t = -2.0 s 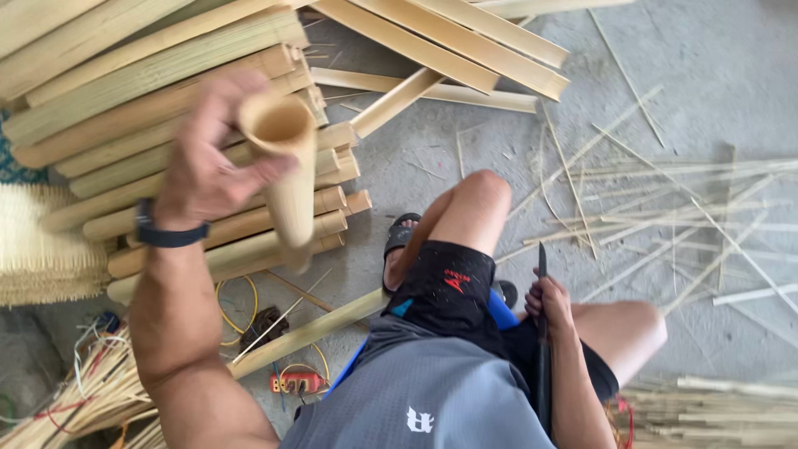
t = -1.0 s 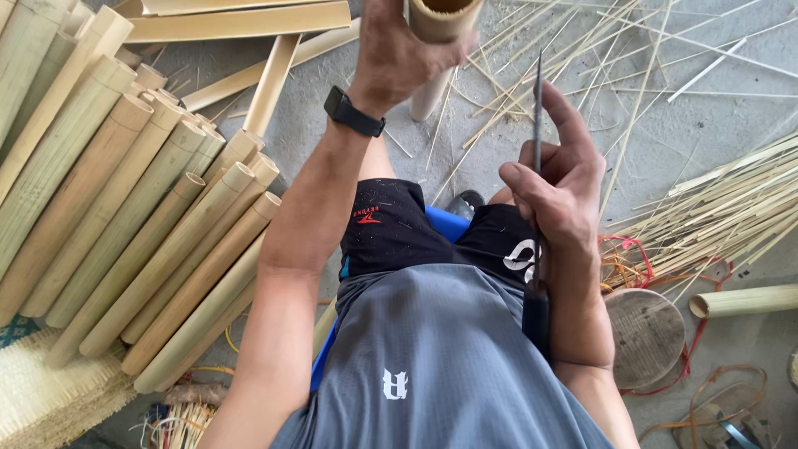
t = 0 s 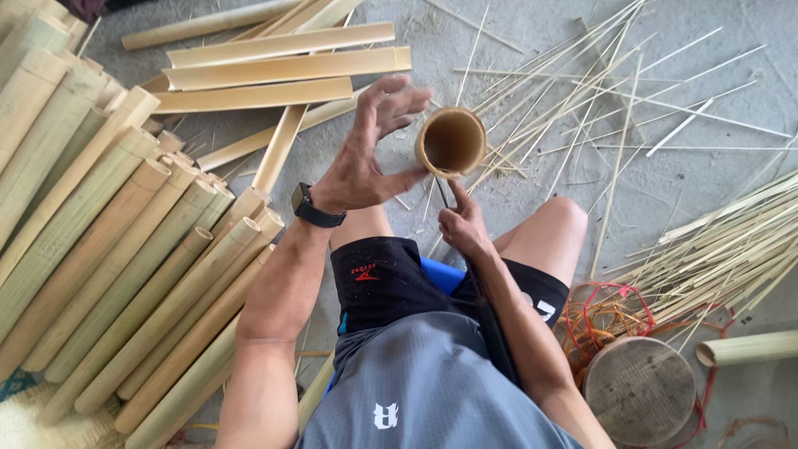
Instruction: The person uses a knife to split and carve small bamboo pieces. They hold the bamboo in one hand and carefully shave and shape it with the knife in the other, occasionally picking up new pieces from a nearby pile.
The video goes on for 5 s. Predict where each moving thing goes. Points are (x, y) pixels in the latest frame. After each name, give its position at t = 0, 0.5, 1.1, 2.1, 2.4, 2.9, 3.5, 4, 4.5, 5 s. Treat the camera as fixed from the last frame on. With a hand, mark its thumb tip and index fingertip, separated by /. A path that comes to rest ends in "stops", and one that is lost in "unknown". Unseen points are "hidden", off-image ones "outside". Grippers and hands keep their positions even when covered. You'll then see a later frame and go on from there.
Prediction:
long dark knife: (468, 256) (500, 237) (450, 226) (459, 237) (449, 225) (454, 224) (459, 221) (448, 226) (457, 237) (455, 228)
pale bamboo tube section: (449, 143) (427, 82) (420, 132) (413, 122) (423, 137) (426, 136) (421, 136) (424, 139) (423, 136) (429, 140)
left hand: (445, 173)/(424, 78) (435, 125)/(423, 104) (427, 173)/(424, 152) (422, 167)/(416, 149) (428, 179)/(425, 158) (434, 181)/(426, 162) (427, 178)/(416, 160) (432, 180)/(429, 158) (434, 176)/(424, 158) (434, 181)/(428, 164)
right hand: (436, 206)/(448, 160) (470, 204)/(482, 132) (439, 215)/(471, 120) (434, 204)/(448, 134) (442, 218)/(474, 128) (444, 225)/(477, 125) (449, 223)/(465, 140) (441, 223)/(474, 130) (435, 209)/(457, 127) (446, 223)/(481, 136)

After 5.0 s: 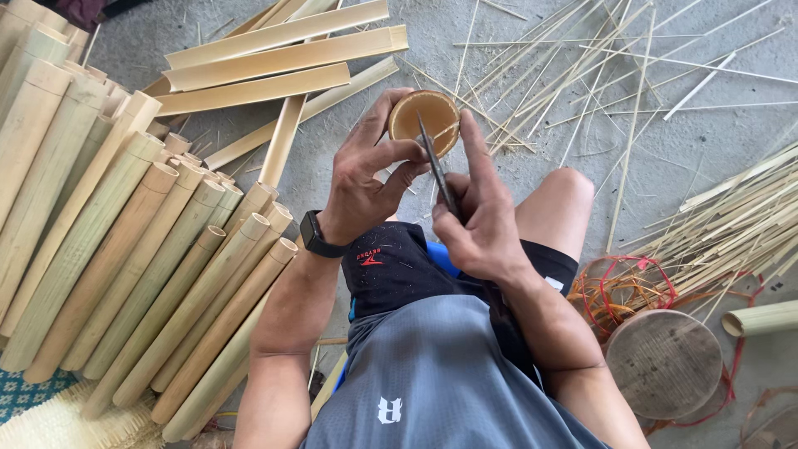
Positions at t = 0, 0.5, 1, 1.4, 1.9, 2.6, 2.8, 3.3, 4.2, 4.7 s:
long dark knife: (455, 215) (452, 212) (458, 221) (452, 214) (455, 217) (461, 216) (453, 216) (464, 223) (450, 213) (463, 235)
pale bamboo tube section: (423, 125) (425, 124) (414, 111) (428, 126) (429, 128) (422, 124) (429, 128) (433, 139) (426, 129) (430, 123)
right hand: (446, 209)/(478, 117) (441, 209)/(480, 108) (440, 188)/(459, 110) (447, 211)/(479, 119) (449, 218)/(482, 118) (448, 214)/(466, 127) (448, 215)/(481, 123) (449, 217)/(474, 107) (444, 212)/(474, 115) (436, 185)/(441, 132)

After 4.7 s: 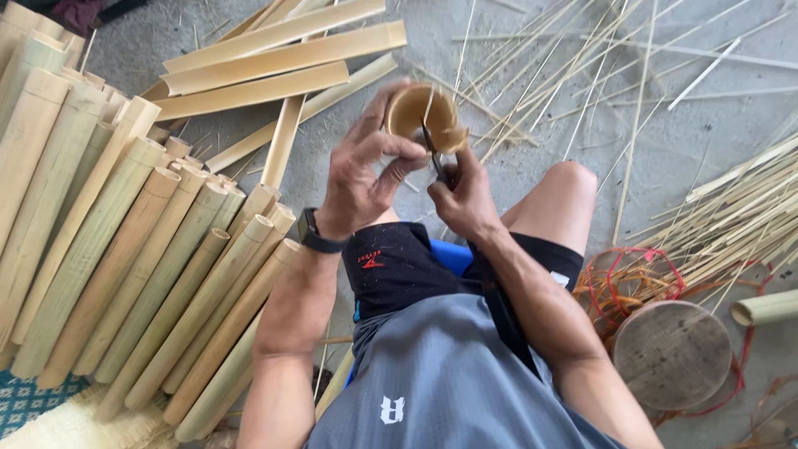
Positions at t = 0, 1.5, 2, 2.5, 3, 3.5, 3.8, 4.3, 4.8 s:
long dark knife: (464, 231) (468, 210) (451, 211) (462, 246) (464, 211) (449, 213) (461, 235) (463, 205) (448, 211)
pale bamboo tube section: (424, 120) (427, 118) (424, 126) (425, 151) (419, 118) (422, 127) (421, 143) (413, 116) (422, 128)
left hand: (427, 160)/(419, 147) (428, 164)/(420, 149) (435, 164)/(431, 143) (434, 181)/(425, 167) (426, 164)/(414, 149) (440, 163)/(435, 139) (433, 179)/(421, 159) (423, 161)/(411, 143) (439, 162)/(435, 136)
right hand: (434, 181)/(438, 128) (452, 207)/(472, 115) (447, 214)/(478, 110) (448, 229)/(478, 120) (449, 210)/(467, 118) (445, 212)/(476, 112) (441, 217)/(467, 113) (445, 196)/(457, 111) (443, 213)/(474, 115)

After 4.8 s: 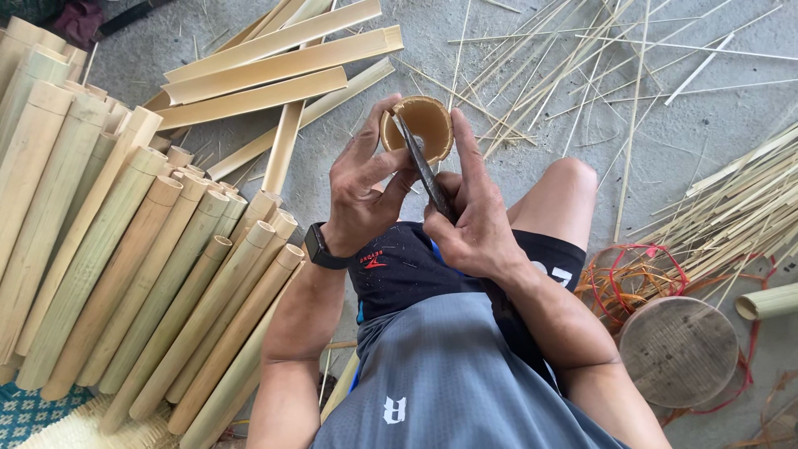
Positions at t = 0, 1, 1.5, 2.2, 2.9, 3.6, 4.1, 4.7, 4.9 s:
long dark knife: (445, 212) (477, 246) (519, 179) (500, 210) (447, 216) (460, 221) (446, 217) (458, 217) (453, 211)
pale bamboo tube section: (416, 130) (431, 117) (387, 243) (370, 189) (400, 154) (407, 147) (414, 153) (423, 149) (419, 154)
split bamboo half: hidden hidden (505, 26) (249, 27) stops
left hand: (434, 162)/(429, 137) (444, 156)/(414, 147) (423, 303)/(419, 291) (386, 207)/(377, 197) (419, 181)/(415, 162) (411, 174)/(407, 158) (420, 179)/(421, 158) (412, 169)/(411, 156) (414, 173)/(415, 161)
right hand: (441, 213)/(469, 115) (428, 152)/(427, 143) (499, 82)/(510, 93) (459, 159)/(420, 127) (434, 218)/(433, 146) (435, 196)/(433, 132) (433, 215)/(443, 130) (438, 193)/(442, 122) (446, 218)/(455, 135)

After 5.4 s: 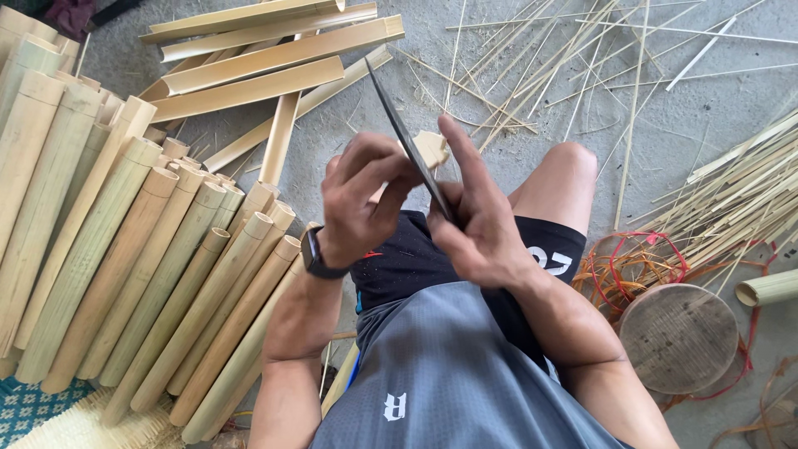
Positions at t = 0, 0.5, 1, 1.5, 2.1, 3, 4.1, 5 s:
pale bamboo tube section: (424, 150) (426, 139) (433, 143) (439, 133) (439, 136) (443, 126) stops
left hand: (416, 170)/(420, 157) (417, 158)/(414, 149) (430, 163)/(436, 145) (424, 156)/(419, 147) (426, 163)/(425, 150) (419, 161)/(414, 147) (416, 155)/(408, 147) (421, 160)/(423, 144)
right hand: (439, 220)/(453, 122) (445, 195)/(459, 113) (446, 214)/(472, 115) (438, 188)/(455, 114) (444, 211)/(476, 116) (446, 210)/(470, 117) (434, 195)/(447, 111) (446, 216)/(468, 116)

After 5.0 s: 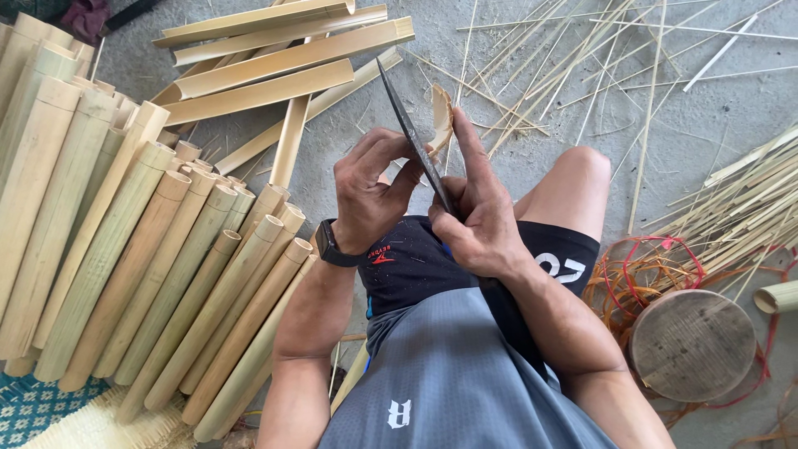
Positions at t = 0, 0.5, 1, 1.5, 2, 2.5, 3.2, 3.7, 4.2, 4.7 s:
long dark knife: (449, 207) (448, 196) (534, 176) (580, 192) (509, 160) (459, 137) (497, 170) (522, 190) (510, 223) (484, 214)
pale bamboo tube section: (440, 122) (443, 114) (454, 94) (389, 30) (347, 39) stops
greenish bamboo tube: (349, 379) (349, 379) (349, 379) (349, 379) (349, 379) (315, 345) (110, 270) (62, 196) (178, 142) (336, 123)
left hand: (422, 162)/(423, 146) (415, 155)/(414, 143) (411, 136)/(396, 118) (383, 70)/(369, 36) (351, 232)/(347, 226) (407, 290)/(409, 260) (298, 246)/(262, 222) (227, 146)/(83, 121) (324, 52)/(281, 14) (428, 126)/(394, 52)
right hand: (447, 218)/(468, 116) (436, 207)/(450, 104) (490, 226)/(519, 102) (558, 197)/(579, 111) (492, 163)/(488, 105) (445, 148)/(440, 109) (482, 176)/(474, 138) (503, 161)/(499, 139) (481, 192)/(484, 162) (453, 190)/(456, 88)

